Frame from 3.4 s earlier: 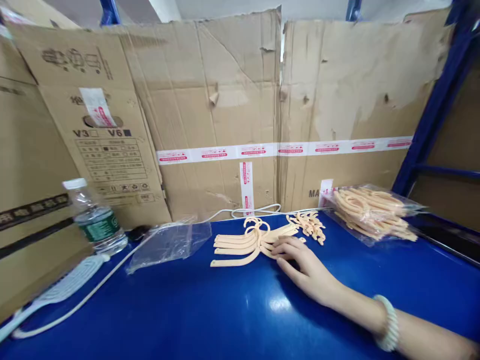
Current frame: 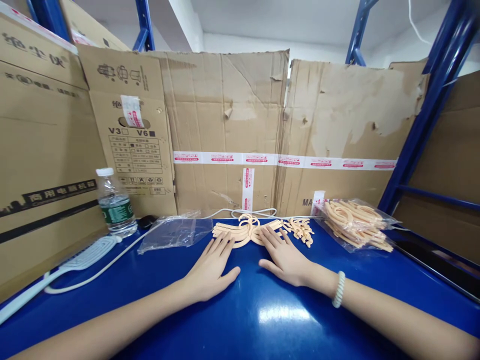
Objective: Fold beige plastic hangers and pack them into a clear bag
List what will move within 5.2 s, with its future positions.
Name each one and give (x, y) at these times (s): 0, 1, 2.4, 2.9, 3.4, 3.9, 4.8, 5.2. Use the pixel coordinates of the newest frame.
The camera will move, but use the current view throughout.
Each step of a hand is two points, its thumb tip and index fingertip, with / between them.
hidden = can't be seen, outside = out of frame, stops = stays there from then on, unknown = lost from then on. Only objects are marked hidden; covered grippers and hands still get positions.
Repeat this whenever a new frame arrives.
beige plastic hanger: (250, 237) (250, 237) (250, 237) (250, 237) (249, 241) (252, 245) (247, 244) (246, 247)
small beige hooked hanger end piece: hidden hidden hidden (309, 225) (312, 215) (306, 219) (307, 220) (306, 230)
left hand: (238, 269)/(235, 241) (225, 259)/(228, 242) (223, 259)/(227, 253) (225, 261)/(228, 253) (219, 251)/(224, 260) (220, 251)/(229, 254) (220, 252)/(223, 257) (221, 251)/(223, 255)
right hand: (257, 263)/(257, 235) (274, 274)/(263, 260) (306, 229)/(302, 226) (307, 227)/(305, 228) (319, 210)/(319, 214) (308, 216)/(306, 220) (293, 234)/(294, 233) (291, 243)/(293, 242)

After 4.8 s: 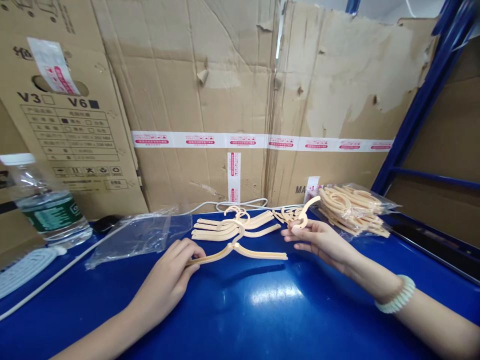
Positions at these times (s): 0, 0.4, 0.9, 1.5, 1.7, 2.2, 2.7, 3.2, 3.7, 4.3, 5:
beige plastic hanger: (233, 245) (233, 248) (234, 246) (236, 247) (235, 246) (234, 245) (235, 243) (237, 229) (234, 230) (238, 244) (240, 258)
small beige hooked hanger end piece: (305, 211) (304, 224) (300, 229) (297, 230) (298, 229) (300, 227) (302, 227) (301, 225) (299, 225) (307, 235) (318, 266)
left hand: (198, 258)/(203, 263) (199, 258)/(203, 262) (199, 258)/(203, 261) (199, 258)/(204, 261) (199, 258)/(204, 260) (199, 258)/(205, 261) (200, 259)/(207, 263) (202, 263)/(207, 264) (199, 263)/(204, 264) (197, 269)/(202, 273) (198, 277)/(202, 281)
right hand: (289, 229)/(290, 228) (287, 242)/(289, 238) (287, 248)/(288, 247) (287, 248)/(291, 248) (285, 247)/(290, 247) (284, 245)/(293, 242) (282, 246)/(293, 243) (285, 240)/(290, 237) (284, 238)/(285, 240) (312, 228)/(305, 231) (321, 267)/(319, 265)

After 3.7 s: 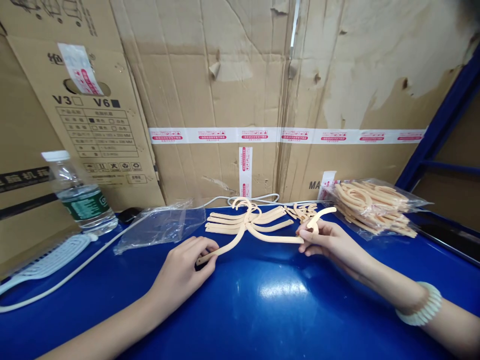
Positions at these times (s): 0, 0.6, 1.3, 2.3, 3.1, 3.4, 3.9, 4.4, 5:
beige plastic hanger: (246, 224) (249, 238) (252, 251) (248, 253) (248, 259) stops
small beige hooked hanger end piece: (316, 219) (321, 230) (334, 263) (326, 266) stops
left hand: (213, 254)/(218, 255) (212, 259)/(216, 263) (213, 267)/(216, 271) (211, 265)/(211, 273) (209, 255)/(217, 260) (205, 250)/(218, 242) unknown
right hand: (297, 232)/(298, 235) (328, 223)/(321, 226) (337, 263)/(335, 262) (326, 266)/(328, 264) (306, 236)/(314, 242) (308, 232)/(316, 239) (313, 228)/(319, 234) (312, 229)/(315, 233) (302, 237)/(290, 228)

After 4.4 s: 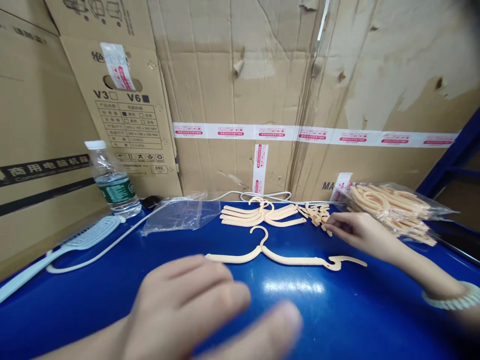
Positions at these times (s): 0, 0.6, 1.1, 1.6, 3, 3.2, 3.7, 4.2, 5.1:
small beige hooked hanger end piece: hidden hidden hidden (317, 216) (336, 215) (332, 214) (328, 217) (325, 219) (337, 213)
right hand: (325, 227)/(327, 231) (314, 234)/(301, 225) (325, 221)/(319, 218) (316, 222)/(309, 222) (318, 222)/(319, 224) (320, 221)/(319, 226) (318, 231)/(324, 233) (312, 235)/(321, 235) (325, 213)/(321, 219)

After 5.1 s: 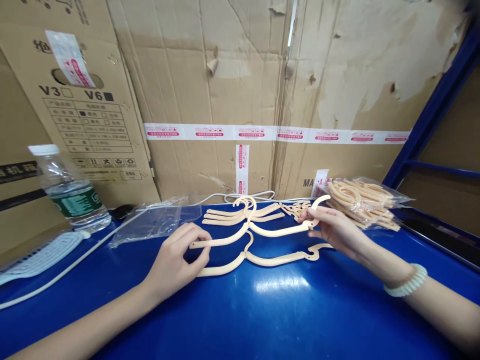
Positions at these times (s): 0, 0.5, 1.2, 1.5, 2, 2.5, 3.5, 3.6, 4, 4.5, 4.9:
beige plastic hanger: (247, 224) (249, 248) (246, 253) (245, 251) (246, 254) (248, 247) stops
small beige hooked hanger end piece: (315, 209) (322, 220) (315, 250) (315, 253) (311, 254) (308, 247) (310, 239) stops
left hand: (207, 243)/(209, 246) (207, 273)/(212, 275) (201, 287)/(198, 290) (202, 288)/(201, 290) (208, 281)/(208, 285) (212, 263)/(219, 267) (208, 262)/(211, 262) (207, 263)/(212, 263) (205, 264)/(211, 263) (209, 262)/(214, 262) (211, 262)/(216, 261)
right hand: (305, 210)/(302, 216) (320, 220)/(314, 222) (315, 250)/(318, 249) (313, 249)/(316, 247) (290, 265)/(287, 258) (289, 258)/(291, 256) (308, 213)/(306, 217) (308, 213)/(306, 216) (310, 212)/(307, 215) (305, 216)/(304, 219) (304, 219)/(301, 222)

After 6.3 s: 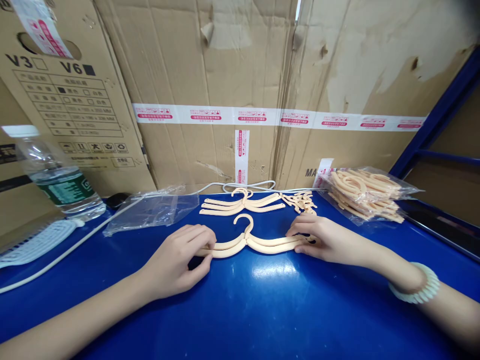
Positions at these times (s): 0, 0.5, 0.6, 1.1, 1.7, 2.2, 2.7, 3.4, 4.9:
left hand: (209, 252)/(214, 254) (209, 251)/(213, 254) (209, 252)/(214, 253) (209, 249)/(213, 252) (210, 250)/(216, 253) (212, 249)/(216, 253) (205, 241)/(210, 241) (201, 231)/(209, 230) (202, 229)/(207, 230)
right hand: (296, 247)/(290, 244) (293, 237)/(289, 236) (294, 232)/(289, 232) (306, 213)/(301, 212) (295, 218)/(285, 206) (287, 218)/(280, 211) (292, 216)/(297, 220) (289, 228)/(297, 229) (315, 195)/(312, 197)

